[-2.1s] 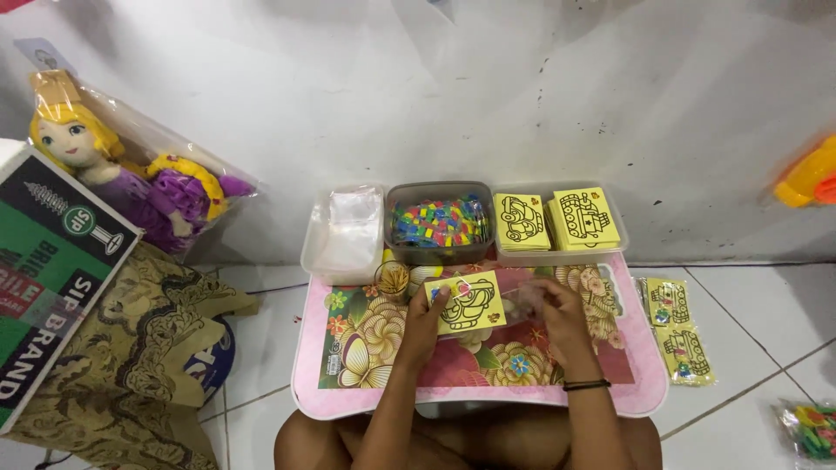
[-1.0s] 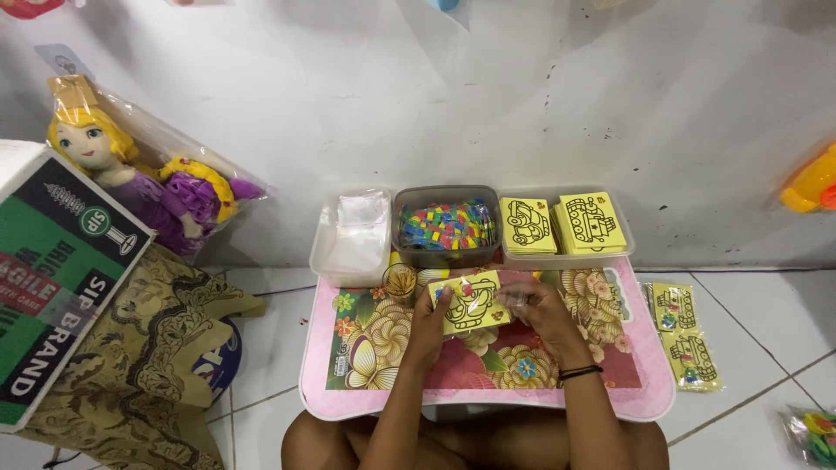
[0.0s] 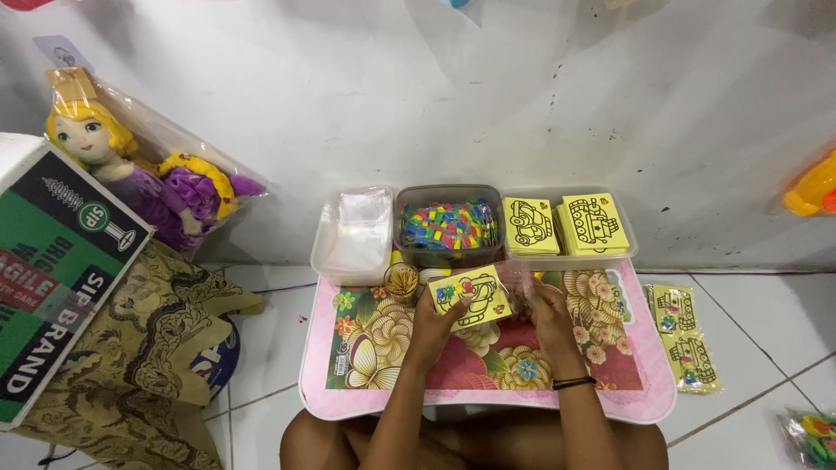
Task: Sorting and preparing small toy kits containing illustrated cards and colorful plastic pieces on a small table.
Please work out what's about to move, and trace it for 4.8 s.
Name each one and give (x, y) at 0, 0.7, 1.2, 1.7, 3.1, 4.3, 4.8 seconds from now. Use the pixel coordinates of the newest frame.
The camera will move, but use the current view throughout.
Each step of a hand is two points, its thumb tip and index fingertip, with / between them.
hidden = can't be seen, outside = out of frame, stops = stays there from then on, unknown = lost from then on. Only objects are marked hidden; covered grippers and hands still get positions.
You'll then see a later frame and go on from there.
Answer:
bagged yellow card kit with colored pieces: (472, 298) (472, 297) (472, 299) (474, 300) (491, 327) (499, 330) (499, 329)
left hand: (468, 299)/(457, 288) (471, 302)/(459, 289) (472, 304)/(461, 288) (472, 305)/(461, 289) (471, 304)/(468, 278) (466, 296)/(466, 289) (480, 306)/(474, 302)
right hand: (529, 284)/(519, 301) (525, 280)/(503, 286) (517, 289)/(498, 293) (543, 275)/(490, 292) (509, 305)/(508, 286) (512, 295)/(510, 307) (516, 293)/(512, 308)

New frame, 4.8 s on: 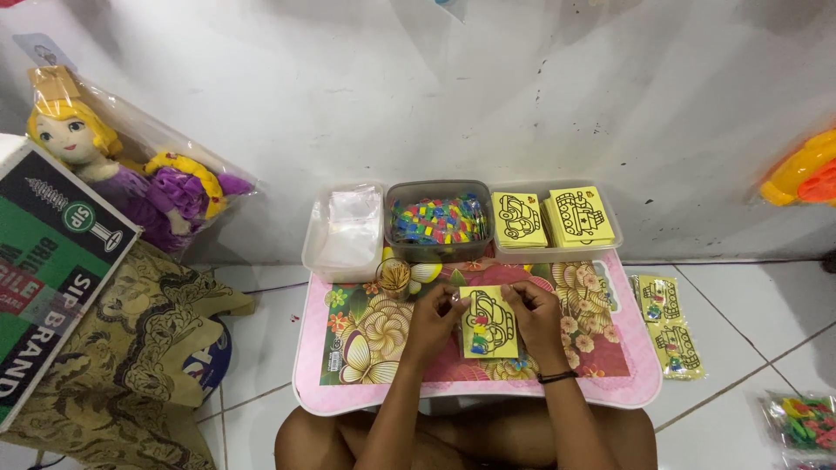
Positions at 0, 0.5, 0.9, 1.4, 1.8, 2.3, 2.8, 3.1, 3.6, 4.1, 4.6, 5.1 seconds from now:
bagged yellow card kit with colored pieces: (489, 321) (485, 305) (482, 305) (484, 303) (484, 302) (483, 303) (483, 299) (484, 295) (504, 290) (578, 308) (693, 297) (676, 295)
left hand: (469, 299)/(463, 296) (459, 292)/(457, 294) (456, 290)/(456, 299) (457, 289)/(457, 295) (458, 290)/(459, 298) (455, 289)/(456, 300) (457, 287)/(459, 293) (456, 290)/(458, 290) (450, 288)/(459, 289) (460, 289)/(466, 289) stops
right hand: (505, 285)/(501, 300) (506, 286)/(501, 294) (508, 287)/(516, 289) (502, 290)/(511, 276) (500, 292)/(506, 286) (505, 290)/(509, 282) (505, 288)/(503, 285) (508, 286)/(505, 283) (527, 286)/(523, 282) (608, 304)/(605, 294) (738, 301)/(737, 293) (692, 299)/(687, 294)

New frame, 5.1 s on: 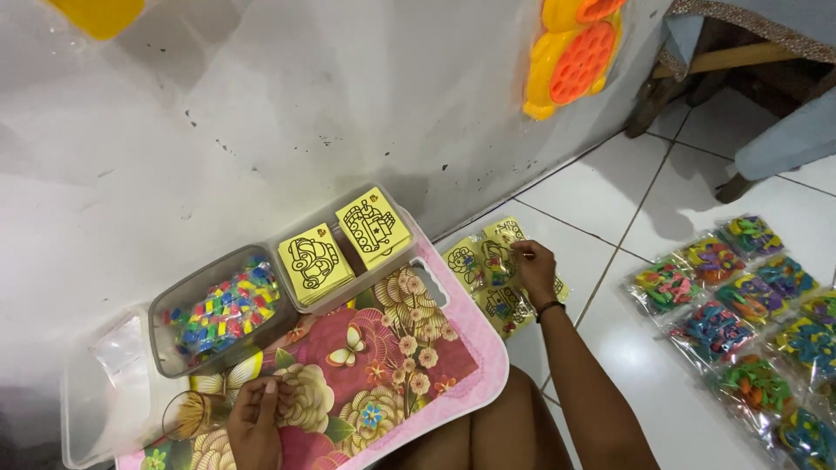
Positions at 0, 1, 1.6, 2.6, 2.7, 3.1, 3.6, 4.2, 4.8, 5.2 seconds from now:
bagged yellow card kit with colored pieces: (509, 248) (493, 249) (488, 268) stops
clear plastic bag: hidden hidden hidden (46, 423) (47, 423) outside (251, 407) (277, 426) (260, 430) (265, 424)
left hand: (269, 385)/(278, 382) (274, 383)/(282, 375) (250, 404)/(257, 393) (265, 413)/(266, 402) (265, 413)/(265, 400) (265, 421)/(262, 403) (217, 439)/(245, 410) (257, 418)/(267, 433) (216, 430)/(248, 449) (246, 418)/(262, 416)
right hand: (516, 251)/(511, 248) (485, 243)/(480, 236) (192, 402)/(173, 393) outside outside outside (279, 368)/(285, 351) (295, 392)/(288, 395) (277, 393)/(279, 399) (266, 396)/(266, 394)

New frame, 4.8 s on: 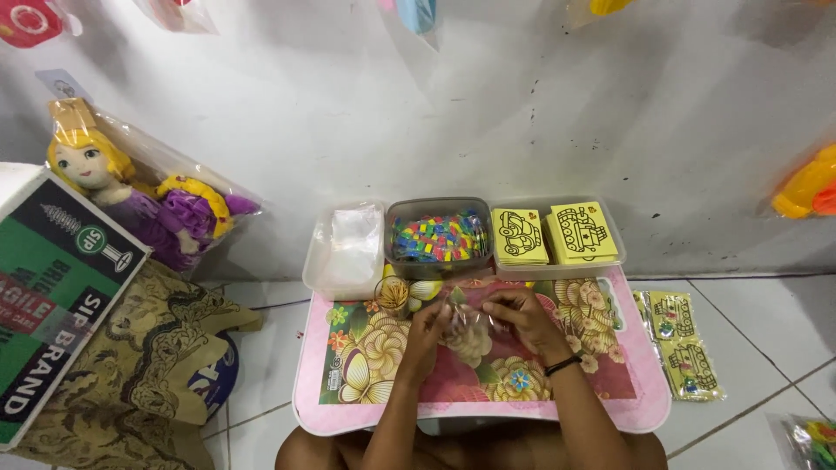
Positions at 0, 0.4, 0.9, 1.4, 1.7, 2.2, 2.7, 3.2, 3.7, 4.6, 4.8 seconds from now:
yellow car picture card: (519, 235) (519, 235) (519, 235) (519, 235) (519, 235) (516, 231) (544, 245) (550, 269) (527, 275) (509, 296) (509, 298)
left hand: (448, 302)/(456, 330) (458, 309)/(465, 315) (459, 308)/(462, 316) (459, 309)/(464, 316) (460, 310)/(464, 315) (461, 308)/(465, 316) (460, 310)/(462, 317) (462, 312)/(466, 322) (474, 324)/(469, 327) (470, 324)/(473, 334) (471, 325)/(474, 334)
right hand: (486, 304)/(483, 310) (483, 301)/(480, 300) (505, 282)/(501, 287) (526, 251)/(517, 235) (525, 260)/(512, 241) (535, 250)/(513, 239) (566, 247)/(563, 237) (565, 283)/(569, 274) (544, 289)/(563, 267) (533, 296)/(539, 273) (534, 295)/(538, 273)

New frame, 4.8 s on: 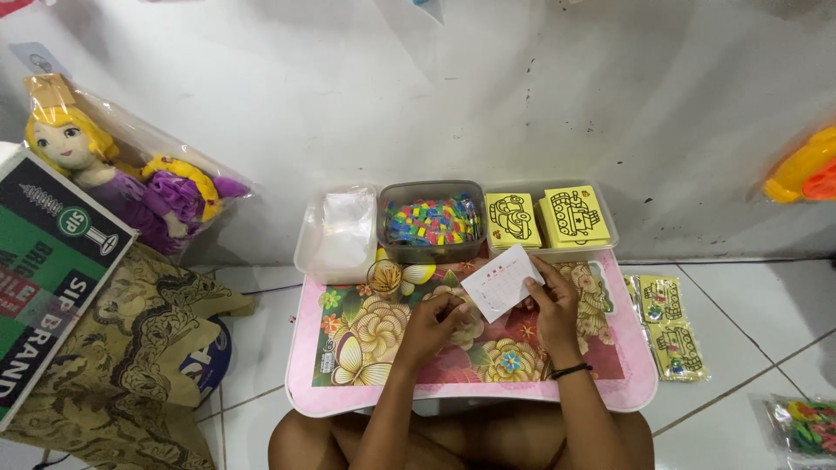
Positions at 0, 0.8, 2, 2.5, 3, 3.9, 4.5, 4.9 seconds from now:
clear plastic bag: (468, 305) (470, 305) (455, 303) (454, 293) (471, 294) (488, 284) (486, 289) (487, 291)
yellow car picture card: (502, 282) (497, 295) (515, 282) (507, 293) (499, 284) (479, 284) (467, 291) (469, 294)
left hand: (464, 309)/(467, 318) (468, 315)/(464, 326) (444, 302)/(458, 288) (426, 307)/(428, 287) (438, 294)/(460, 300) (463, 301)/(462, 305) (456, 299)/(458, 307) (458, 310)/(452, 286)
right hand: (527, 279)/(531, 257) (515, 290)/(514, 262) (539, 296)/(535, 287) (515, 299)/(531, 298) (518, 285)/(526, 264) (520, 280)/(520, 275) (514, 288)/(505, 286) (507, 293)/(503, 276)

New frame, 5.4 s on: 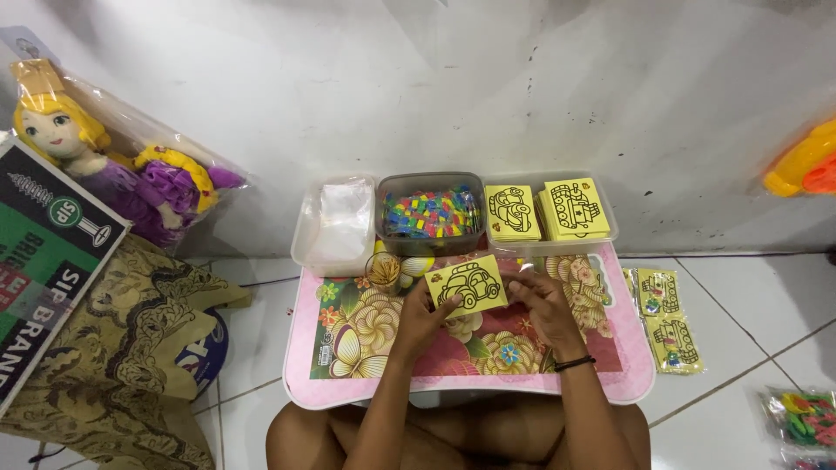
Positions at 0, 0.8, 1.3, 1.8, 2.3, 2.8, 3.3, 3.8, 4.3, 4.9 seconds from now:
clear plastic bag: (486, 285) (492, 293) (491, 285) (480, 282) (457, 286) (452, 283) (452, 286) (455, 284) (455, 284) (464, 291)
yellow car picture card: (466, 287) (474, 295) (471, 287) (460, 285) (439, 290) (435, 288) (434, 288) (438, 287) (434, 289) (443, 293)
small packet of colored pieces: hidden hidden hidden hidden hidden hidden (424, 208) (442, 163) (518, 263) (487, 283)
left hand: (457, 296)/(449, 275) (456, 294)/(460, 282) (447, 285)/(454, 272) (436, 287)/(445, 279) (419, 290)/(425, 285) (413, 289)/(420, 286) (413, 288)/(422, 281) (418, 289)/(425, 281) (414, 287)/(420, 287) (422, 291)/(428, 286)
right hand: (511, 283)/(503, 275) (500, 292)/(509, 280) (517, 273)/(517, 271) (545, 261)/(538, 267) (530, 261)/(526, 257) (453, 202)/(441, 197) (426, 214)/(427, 214) (453, 183)/(449, 174) (529, 272)/(530, 257) (498, 283)/(498, 267)

